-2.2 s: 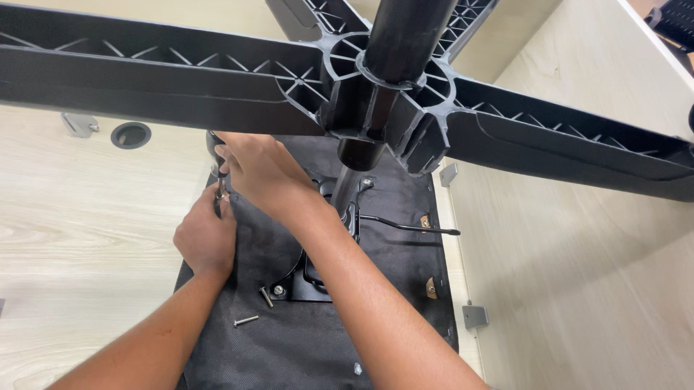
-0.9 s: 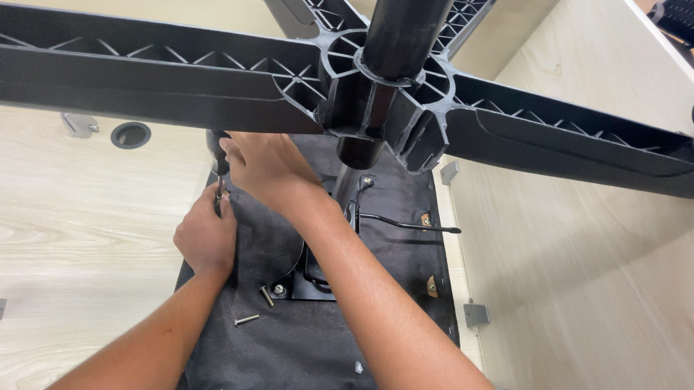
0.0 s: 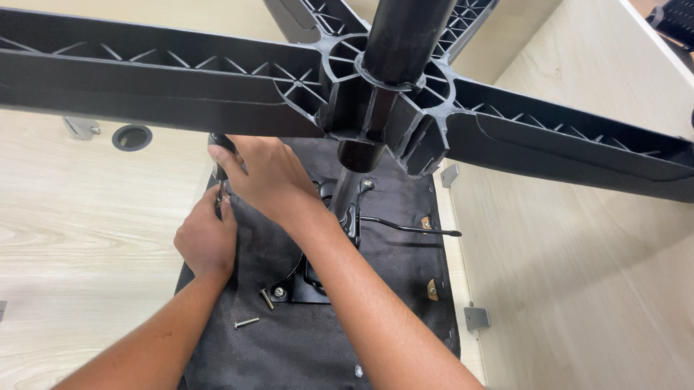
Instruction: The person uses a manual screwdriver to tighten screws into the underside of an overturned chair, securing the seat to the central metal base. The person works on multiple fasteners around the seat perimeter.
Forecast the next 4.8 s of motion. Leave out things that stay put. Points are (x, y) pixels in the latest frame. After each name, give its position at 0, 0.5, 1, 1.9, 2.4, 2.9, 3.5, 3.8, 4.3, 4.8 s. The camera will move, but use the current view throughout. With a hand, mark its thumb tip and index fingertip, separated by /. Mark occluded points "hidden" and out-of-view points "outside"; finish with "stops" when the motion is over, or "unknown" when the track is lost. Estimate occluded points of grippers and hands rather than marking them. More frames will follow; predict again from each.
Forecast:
right hand: (218, 151)/(229, 164) (211, 153)/(220, 155) (218, 145)/(237, 177) (217, 146)/(234, 161) (223, 148)/(235, 160) (226, 140)/(239, 155) (220, 138)/(222, 142) (213, 142)/(227, 160) stops

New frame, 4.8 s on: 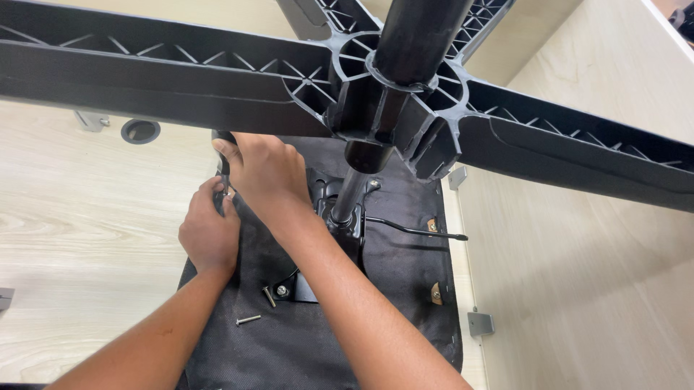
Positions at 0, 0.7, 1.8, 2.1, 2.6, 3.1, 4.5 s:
black-handled screwdriver: (224, 165) (251, 148) (295, 221) (297, 222) (278, 212) (258, 207) (234, 210)
silver screw: (249, 320) (249, 320) (249, 323) (226, 277) (195, 273) (196, 275) (208, 281)
left hand: (229, 200)/(218, 182) (235, 206)/(222, 191) (255, 324)/(249, 310) (232, 276)/(225, 269) (205, 276)/(201, 268) (201, 278)/(191, 273) (214, 287)/(201, 286)
right hand: (217, 142)/(233, 151) (241, 126)/(269, 124) (260, 179)/(263, 183) (264, 183)/(267, 164) (255, 165)/(262, 146) (242, 158)/(252, 143) (210, 172)/(223, 152)

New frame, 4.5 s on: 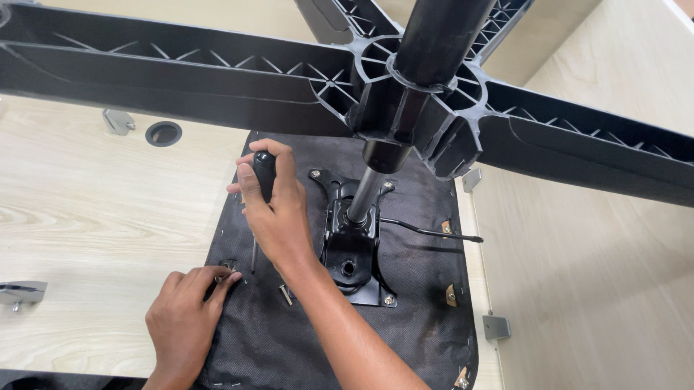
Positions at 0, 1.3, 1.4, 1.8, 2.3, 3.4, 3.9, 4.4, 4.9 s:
black-handled screwdriver: (260, 204) (267, 203) (267, 203) (268, 204) (271, 203) (217, 220) (212, 229) (198, 239) (186, 243)
silver screw: (230, 274) (229, 265) (229, 265) (219, 263) (221, 264) hidden hidden hidden hidden
left hand: (236, 279)/(223, 279) (228, 273)/(222, 264) (232, 273)/(223, 263) (216, 269)/(210, 267) (215, 270)/(211, 259) (221, 273)/(212, 261) (217, 278)/(207, 269) (220, 286)/(208, 276) (217, 288)/(211, 279)
right hand: (239, 167)/(251, 149) (246, 166)/(258, 147) (245, 166)/(258, 147) (247, 165)/(260, 147) (250, 163)/(264, 147) (180, 203)/(200, 174) (174, 213)/(197, 192) (149, 233)/(172, 202) (157, 234)/(150, 203)

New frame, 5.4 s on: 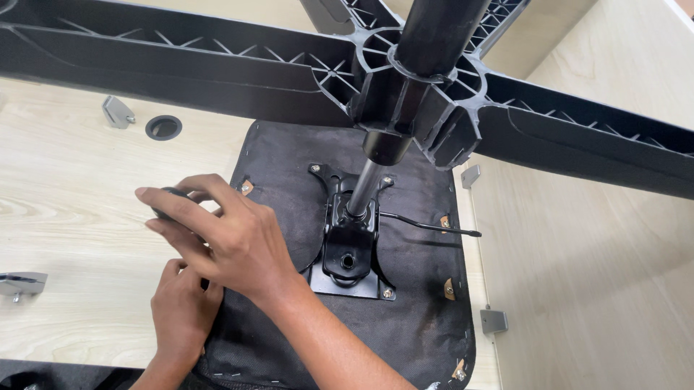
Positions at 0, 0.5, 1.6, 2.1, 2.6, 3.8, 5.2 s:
left hand: (220, 271)/(209, 266) (222, 273)/(211, 270) (226, 269)/(213, 269) (225, 268)/(211, 268) (225, 266)/(213, 262) (222, 272)/(210, 267) (208, 269)/(207, 250)
right hand: (149, 225)/(143, 194) (159, 220)/(159, 196) (168, 206)/(176, 192) (163, 210)/(165, 189) (166, 216)/(169, 190) (168, 217)/(163, 199) (159, 222)/(163, 193)

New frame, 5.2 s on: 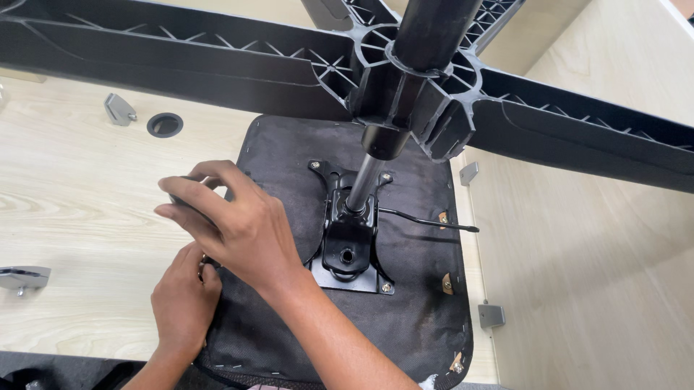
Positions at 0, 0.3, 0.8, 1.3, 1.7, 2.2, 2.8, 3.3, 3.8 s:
right hand: (162, 213)/(166, 185) (156, 211)/(156, 182) (163, 206)/(161, 188) (175, 208)/(158, 181) (162, 207)/(155, 175) (166, 204)/(159, 179) (151, 211)/(146, 182) (155, 211)/(154, 186) (172, 211)/(152, 185)

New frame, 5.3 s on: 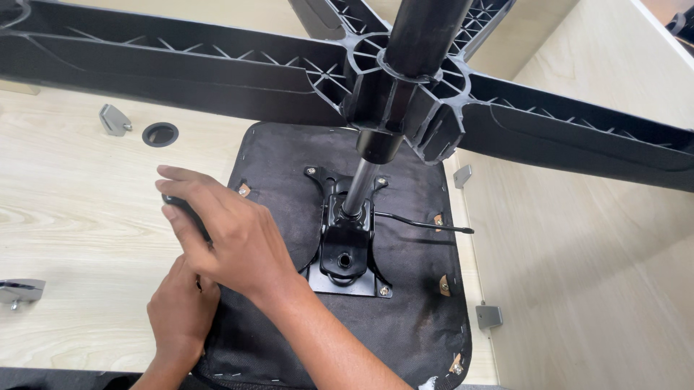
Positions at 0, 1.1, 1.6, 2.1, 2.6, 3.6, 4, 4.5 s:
right hand: (151, 209)/(157, 193) (156, 210)/(148, 191) (147, 220)/(148, 193) (154, 217)/(151, 187) (165, 211)/(157, 187) (147, 220)/(147, 192) (151, 222)/(150, 195) (173, 209)/(157, 186)

